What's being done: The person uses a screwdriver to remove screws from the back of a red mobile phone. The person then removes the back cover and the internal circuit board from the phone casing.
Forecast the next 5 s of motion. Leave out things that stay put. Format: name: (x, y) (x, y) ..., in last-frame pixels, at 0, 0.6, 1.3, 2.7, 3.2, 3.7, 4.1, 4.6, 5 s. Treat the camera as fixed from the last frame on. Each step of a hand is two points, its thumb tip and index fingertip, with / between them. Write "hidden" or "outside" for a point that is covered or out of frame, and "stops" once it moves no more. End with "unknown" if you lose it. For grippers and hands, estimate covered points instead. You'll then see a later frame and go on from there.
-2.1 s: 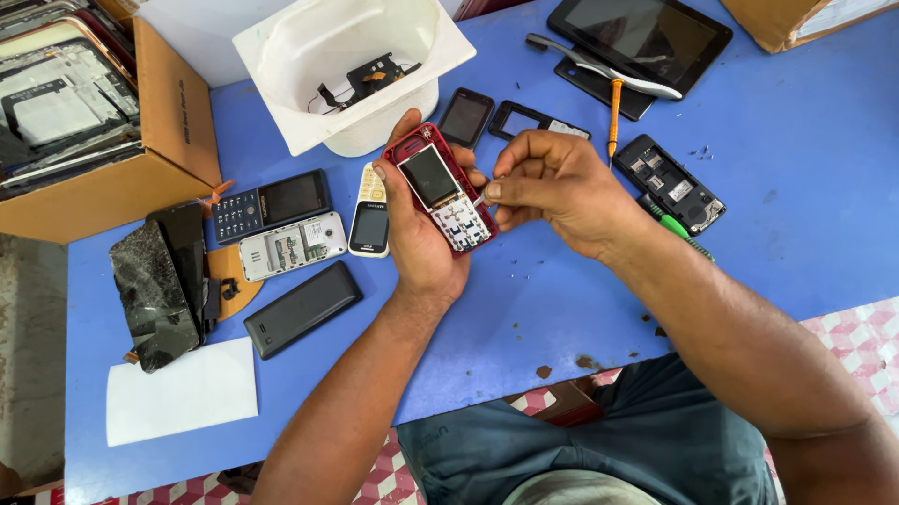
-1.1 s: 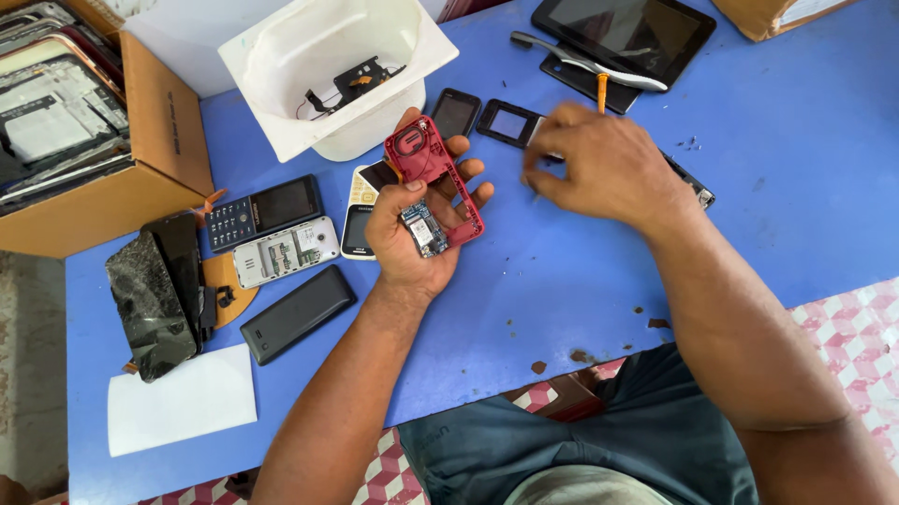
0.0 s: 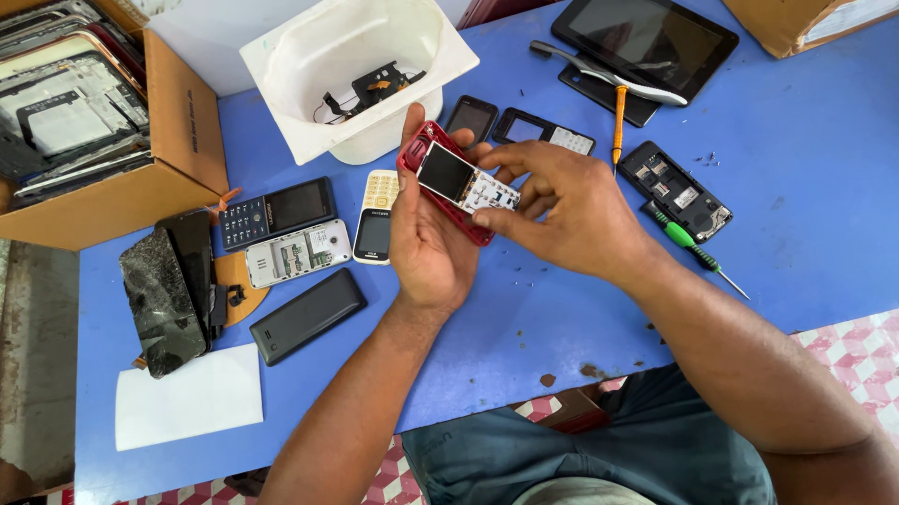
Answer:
red phone casing: (444, 187) (450, 183) (447, 186) (484, 162) (482, 153) (494, 165) (514, 165) (525, 167) (527, 157)
phone circuit board with screen: (468, 184) (478, 166) (461, 187) (487, 167) (489, 161) (497, 175) (515, 177) (524, 178) (530, 171)
left hand: (397, 177)/(419, 112) (394, 179)/(402, 112) (455, 195)/(401, 121) (487, 181)/(486, 157) (492, 185)/(483, 150) (502, 198)/(491, 157) (520, 211)/(497, 151) (515, 211)/(501, 155) (503, 200)/(494, 163)
right hand: (484, 223)/(484, 162) (493, 209)/(496, 160) (495, 206)/(484, 178) (511, 193)/(510, 144) (513, 186)/(515, 129) (516, 194)/(512, 133) (524, 161)/(529, 102) (532, 151)/(548, 103) (526, 179)/(540, 105)

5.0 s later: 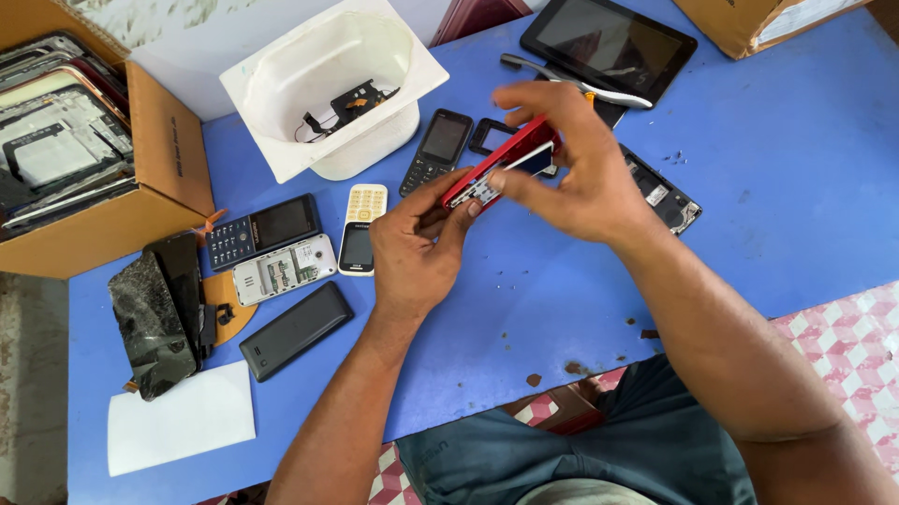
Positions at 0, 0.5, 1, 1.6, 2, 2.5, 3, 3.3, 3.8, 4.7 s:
red phone casing: (499, 161) (493, 175) (509, 222) (499, 224) (513, 243) (509, 222) (479, 192) (463, 189) (456, 190) (421, 175)
phone circuit board with screen: (503, 175) (502, 184) (512, 225) (502, 223) (513, 241) (507, 217) (483, 199) (471, 200) (472, 237) (481, 178)
left hand: (478, 205)/(468, 169) (468, 199)/(466, 169) (536, 274)/(502, 196) (532, 263)/(486, 228) (543, 280)/(501, 255) (541, 272)/(496, 242) (494, 213)/(472, 143) (469, 225)/(437, 131) (455, 221)/(427, 134) (474, 198)/(432, 149)
right hand: (499, 183)/(507, 110) (479, 196)/(490, 158) (510, 204)/(490, 191) (492, 204)/(467, 191) (487, 218)/(473, 224) (496, 172)/(473, 165) (492, 174)/(489, 127) (473, 211)/(480, 156) (489, 222)/(486, 198) (501, 175)/(496, 156)

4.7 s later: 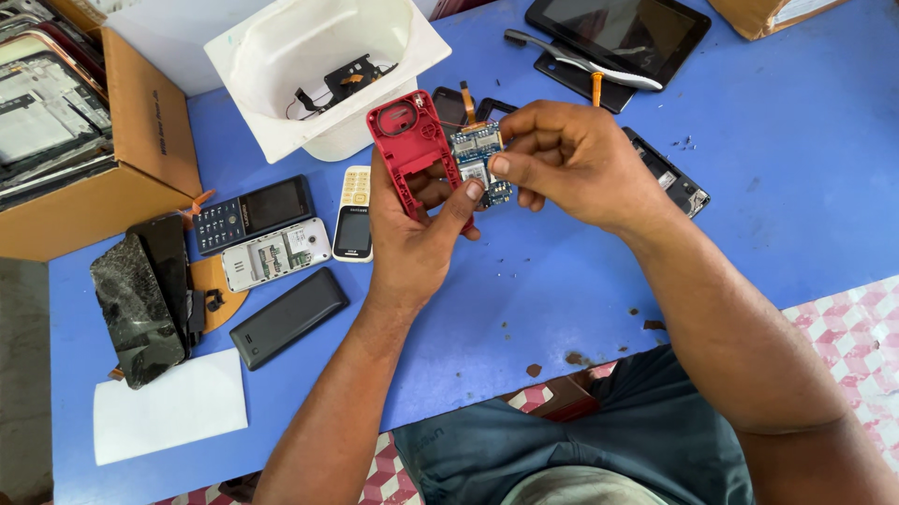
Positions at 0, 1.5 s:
red phone casing: (419, 159) (398, 157)
phone circuit board with screen: (482, 163) (464, 153)
gray and white toothbrush: (584, 63) (623, 11)
left hand: (475, 184)/(430, 131) (455, 159)/(441, 136)
right hand: (503, 159)/(497, 139) (658, 45)/(654, 30)

